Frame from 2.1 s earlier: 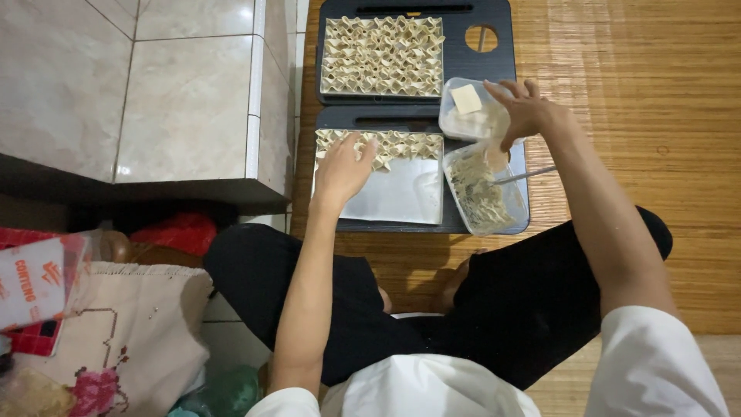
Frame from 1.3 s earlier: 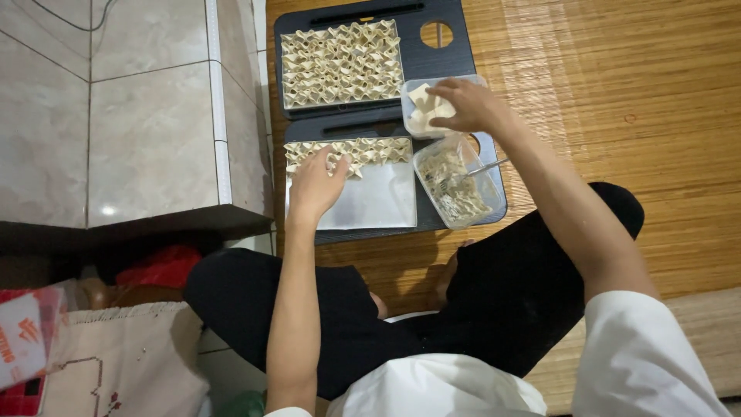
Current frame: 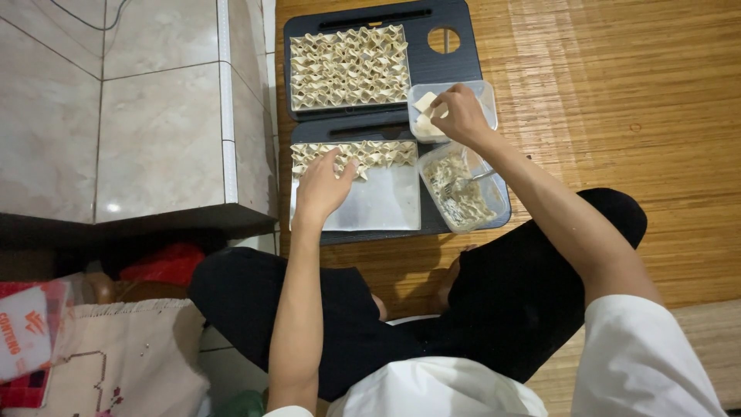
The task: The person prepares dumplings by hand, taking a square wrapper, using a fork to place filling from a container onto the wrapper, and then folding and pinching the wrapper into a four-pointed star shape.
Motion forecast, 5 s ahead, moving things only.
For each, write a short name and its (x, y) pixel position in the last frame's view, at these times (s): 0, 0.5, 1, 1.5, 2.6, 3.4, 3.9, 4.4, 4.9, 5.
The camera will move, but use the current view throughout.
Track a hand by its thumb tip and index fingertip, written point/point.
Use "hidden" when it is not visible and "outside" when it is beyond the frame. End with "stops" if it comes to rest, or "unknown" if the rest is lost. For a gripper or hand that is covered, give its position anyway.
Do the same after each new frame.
metal fork: (476, 178) (476, 178) (476, 178) (476, 178) (469, 184) (481, 162) (482, 162) (477, 166) (500, 138) (509, 131)
square dumpling wrapper: hidden hidden hidden hidden (423, 185) (423, 184) (424, 185) (424, 184) (425, 171) (427, 168)
small stack of square wrappers: (427, 103) (428, 105) (434, 97) (420, 130) stops
left hand: (354, 163)/(338, 152) (355, 162)/(337, 153) (378, 158)/(373, 152) (395, 148)/(415, 151) (420, 180)/(424, 174) (421, 179)/(425, 174) (421, 179)/(421, 170) (421, 178)/(421, 171) (417, 166)/(423, 159) (418, 165)/(426, 157)
right hand: (433, 120)/(434, 107) (434, 121)/(436, 107) (440, 101)/(439, 78) (431, 128)/(428, 116) (466, 187)/(467, 183) (485, 140)/(493, 166) (479, 149)/(478, 168) (474, 155)/(473, 175) (522, 116)/(506, 131) (528, 111)/(513, 125)

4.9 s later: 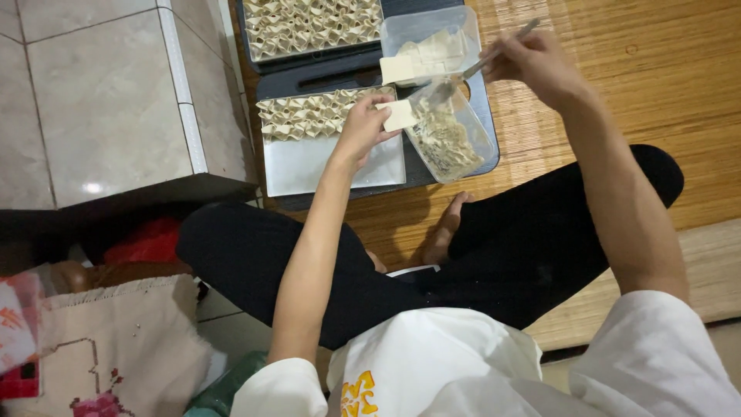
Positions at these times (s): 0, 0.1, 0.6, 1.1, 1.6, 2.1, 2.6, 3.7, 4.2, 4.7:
metal fork: (475, 68) (484, 58) (467, 69) (463, 72) (461, 68) (474, 57) (483, 70) (448, 94) (454, 92) (460, 88)
square dumpling wrapper: (397, 115) (399, 111) (413, 113) (414, 109) (408, 102) (402, 98) (393, 100) (402, 118) stops
left hand: (389, 110)/(395, 102) (389, 108)/(397, 99) (398, 105)/(407, 93) (391, 102)/(404, 89) (391, 103)/(400, 83) (388, 101)/(395, 79) (380, 108)/(386, 82) (391, 121)/(399, 100) stops
right hand: (500, 39)/(483, 59) (506, 33)/(490, 51) (488, 53)/(478, 65) (486, 58)/(474, 67) (483, 55)/(474, 64) (502, 43)/(493, 51) (497, 41)/(487, 59) (452, 78)/(449, 92) (464, 70)/(455, 87) (474, 63)/(466, 80)

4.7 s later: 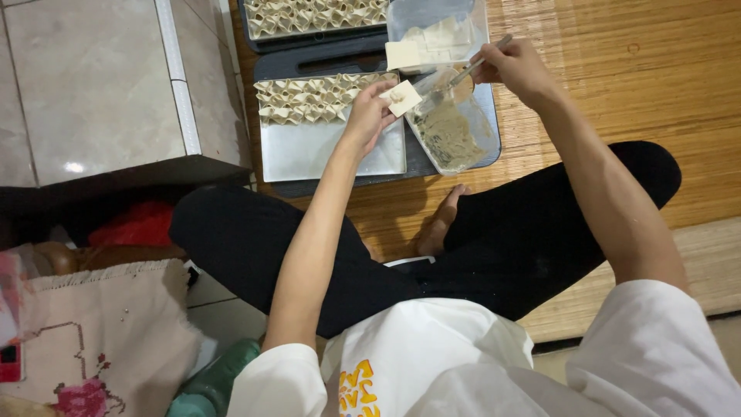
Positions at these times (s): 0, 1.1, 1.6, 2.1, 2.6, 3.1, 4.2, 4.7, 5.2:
metal fork: (465, 73) (474, 51) (479, 43) (479, 45) (486, 51) (460, 99) (444, 64) stops
square dumpling wrapper: (401, 98) (409, 85) (409, 82) (406, 76) (394, 72) (399, 69) (400, 50) (392, 61) (393, 62)
left hand: (390, 102)/(399, 83) (395, 90)/(407, 70) (396, 86)/(407, 67) (391, 82)/(402, 62) (380, 93)/(386, 54) (389, 92)/(392, 46) (401, 72)/(384, 40) (398, 69)/(384, 50) (396, 71)/(390, 55)
right hand: (481, 47)/(472, 65) (500, 32)/(497, 41) (509, 21)/(501, 33) (505, 25)/(501, 35) (536, 9)/(516, 31) (476, 77)/(482, 84) (411, 45)/(404, 42) (404, 72)/(407, 50) (403, 63)/(407, 56)

